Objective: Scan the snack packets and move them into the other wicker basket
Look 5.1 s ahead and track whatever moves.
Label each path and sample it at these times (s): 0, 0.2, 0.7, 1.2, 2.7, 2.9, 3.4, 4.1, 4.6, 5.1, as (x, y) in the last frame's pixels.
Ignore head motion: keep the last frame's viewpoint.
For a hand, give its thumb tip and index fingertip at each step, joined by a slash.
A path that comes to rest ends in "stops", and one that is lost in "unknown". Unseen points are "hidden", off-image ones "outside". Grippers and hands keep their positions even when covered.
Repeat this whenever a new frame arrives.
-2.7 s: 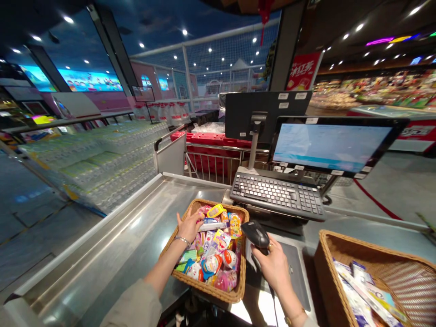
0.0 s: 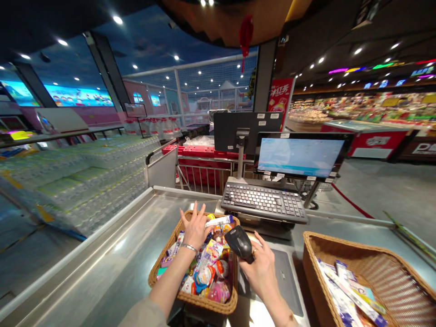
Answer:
black handheld barcode scanner: (239, 243) (239, 243) (239, 243) (245, 240) (319, 253) (330, 258) (375, 278) (427, 306) (344, 258) (290, 239)
long white and blue candy stick pack: (219, 221) (219, 221) (220, 221) (225, 220) (277, 234) (285, 239) (305, 251) (347, 278) hidden hidden
left hand: (212, 225)/(210, 223) (212, 225)/(210, 223) (212, 224)/(210, 223) (216, 224)/(214, 222) (264, 226)/(264, 225) (271, 228)/(272, 227) (292, 237)/(292, 234) (317, 240)/(330, 227) (274, 234)/(282, 219) (241, 238)/(246, 221)
right hand: (241, 256)/(239, 251) (241, 257)/(239, 252) (240, 257)/(238, 252) (248, 253)/(244, 246) (314, 267)/(316, 260) (325, 270)/(328, 265) (365, 288)/(368, 284) (407, 307)/(415, 311) (335, 264)/(339, 265) (287, 249)/(289, 246)

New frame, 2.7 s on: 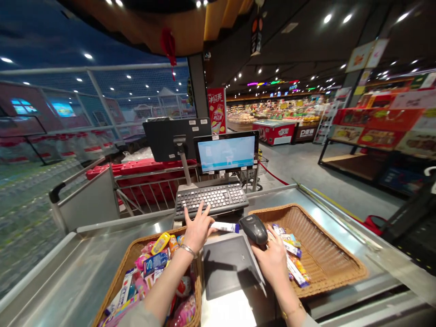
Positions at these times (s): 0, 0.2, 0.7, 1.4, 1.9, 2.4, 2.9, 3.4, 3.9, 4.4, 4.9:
black handheld barcode scanner: (254, 229) (262, 229) (285, 230) (308, 234) (269, 225) (236, 227) (215, 234) (208, 238) stops
long white and blue candy stick pack: (225, 227) (232, 229) (247, 232) (274, 238) hidden hidden hidden hidden hidden hidden hidden
left hand: (213, 225)/(213, 224) (220, 224)/(220, 223) (237, 225)/(236, 222) (252, 219)/(258, 205) (224, 228)/(227, 212) (196, 246)/(197, 228) (165, 264)/(165, 245) (151, 275)/(152, 257) (151, 269)/(151, 258) (150, 271)/(146, 267) (152, 266)/(151, 261)
right hand: (253, 242)/(254, 235) (260, 241)/(262, 235) (281, 240)/(283, 237) (301, 240)/(306, 240) (264, 233)/(268, 231) (233, 237)/(237, 233) (213, 245)/(217, 240) (207, 250)/(210, 243) (207, 248)/(209, 243) stops

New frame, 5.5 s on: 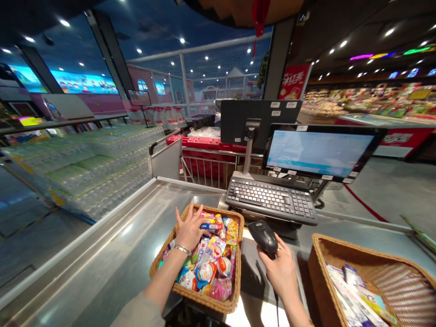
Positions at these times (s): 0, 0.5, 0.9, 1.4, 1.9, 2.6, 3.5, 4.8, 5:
black handheld barcode scanner: (263, 236) (267, 238) (272, 243) (276, 248) (277, 248) (276, 249) (299, 253) (433, 317) outside
blue gum box with red end: (211, 226) (223, 222) (234, 220) (244, 219) (249, 218) (248, 218) (259, 222) (326, 261) (342, 274)
left hand: (205, 227)/(207, 224) (214, 222)/(217, 220) (225, 221)/(227, 220) (235, 219)/(238, 217) (240, 219)/(243, 217) (240, 219)/(242, 217) (255, 223)/(256, 220) (331, 257)/(335, 253) (347, 266)/(353, 264)
right hand: (261, 248)/(262, 241) (265, 252)/(265, 245) (272, 258)/(271, 249) (277, 262)/(276, 257) (280, 266)/(277, 259) (280, 267)/(275, 260) (298, 269)/(299, 259) unknown

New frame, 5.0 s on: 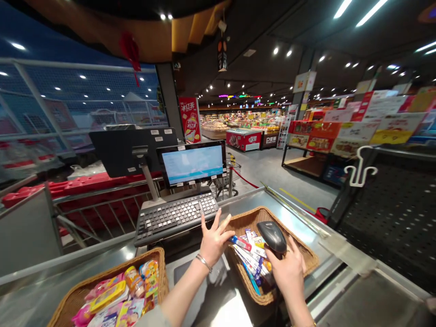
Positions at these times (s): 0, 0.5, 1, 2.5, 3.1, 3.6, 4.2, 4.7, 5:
black handheld barcode scanner: (272, 236) (279, 237) hidden (172, 274) stops
blue gum box with red end: (241, 243) (247, 251) stops
flat pink and white snack packet: (131, 312) (131, 312) (131, 312) (131, 312) (124, 322) outside outside outside outside
left hand: (232, 238)/(234, 235) (233, 238)/(239, 223) (200, 253)/(198, 233) (127, 318)/(130, 299) (122, 309)/(116, 315) (83, 303)/(87, 312) outside/(84, 318) outside/(125, 309) outside/(124, 311)

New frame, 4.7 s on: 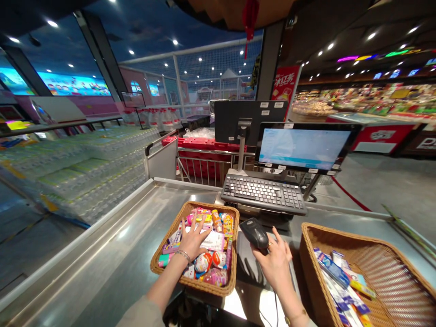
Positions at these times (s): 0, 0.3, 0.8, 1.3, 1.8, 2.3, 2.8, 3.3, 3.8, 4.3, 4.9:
black handheld barcode scanner: (255, 234) (254, 234) (251, 234) (247, 235) (246, 237) (246, 235) (246, 235) (252, 234) (274, 237) (298, 242) (347, 264)
flat pink and white snack packet: (210, 240) (210, 239) (213, 230) (219, 222) (220, 220) (220, 219) (221, 219) (227, 218) (247, 218) (265, 223) (293, 240)
left hand: (208, 250)/(212, 230) (210, 251)/(211, 230) (211, 240)/(214, 221) (216, 231)/(221, 213) (218, 229)/(222, 211) (219, 228)/(223, 210) (220, 228)/(223, 210) (225, 227)/(229, 209) (245, 229)/(250, 208) (263, 233)/(270, 211) (289, 246)/(304, 230)
right hand: (257, 249)/(254, 240) (255, 247)/(253, 239) (253, 245)/(252, 236) (254, 249)/(249, 239) (254, 249)/(248, 242) (254, 249)/(248, 240) (254, 249)/(248, 241) (260, 250)/(255, 242) (281, 253)/(276, 245) (300, 258)/(298, 247) (340, 274)/(344, 266)

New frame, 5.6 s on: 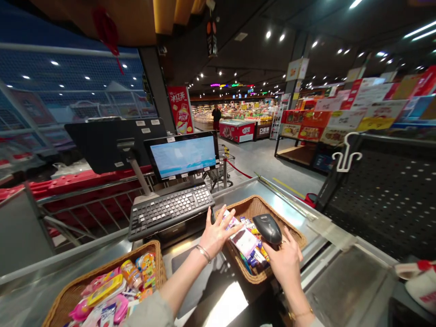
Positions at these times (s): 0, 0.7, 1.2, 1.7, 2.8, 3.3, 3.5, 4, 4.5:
black handheld barcode scanner: (268, 229) (241, 227) (211, 236) (188, 246) (173, 252) stops
flat pink and white snack packet: (243, 238) (245, 259) stops
orange and white Kinder Joy egg: outside outside outside outside outside (122, 318) (114, 313) stops
left hand: (230, 235)/(242, 226) (208, 248)/(211, 228) (180, 264)/(182, 241) (146, 287)/(145, 260) outside/(141, 324) outside/(124, 305) (124, 319)/(116, 302) (124, 304)/(118, 312) (124, 307)/(113, 308)
right hand: (265, 239)/(267, 235) (238, 240)/(242, 233) (209, 250)/(213, 242) (187, 261)/(191, 252) (172, 267)/(177, 260) (175, 266)/(178, 259) stops

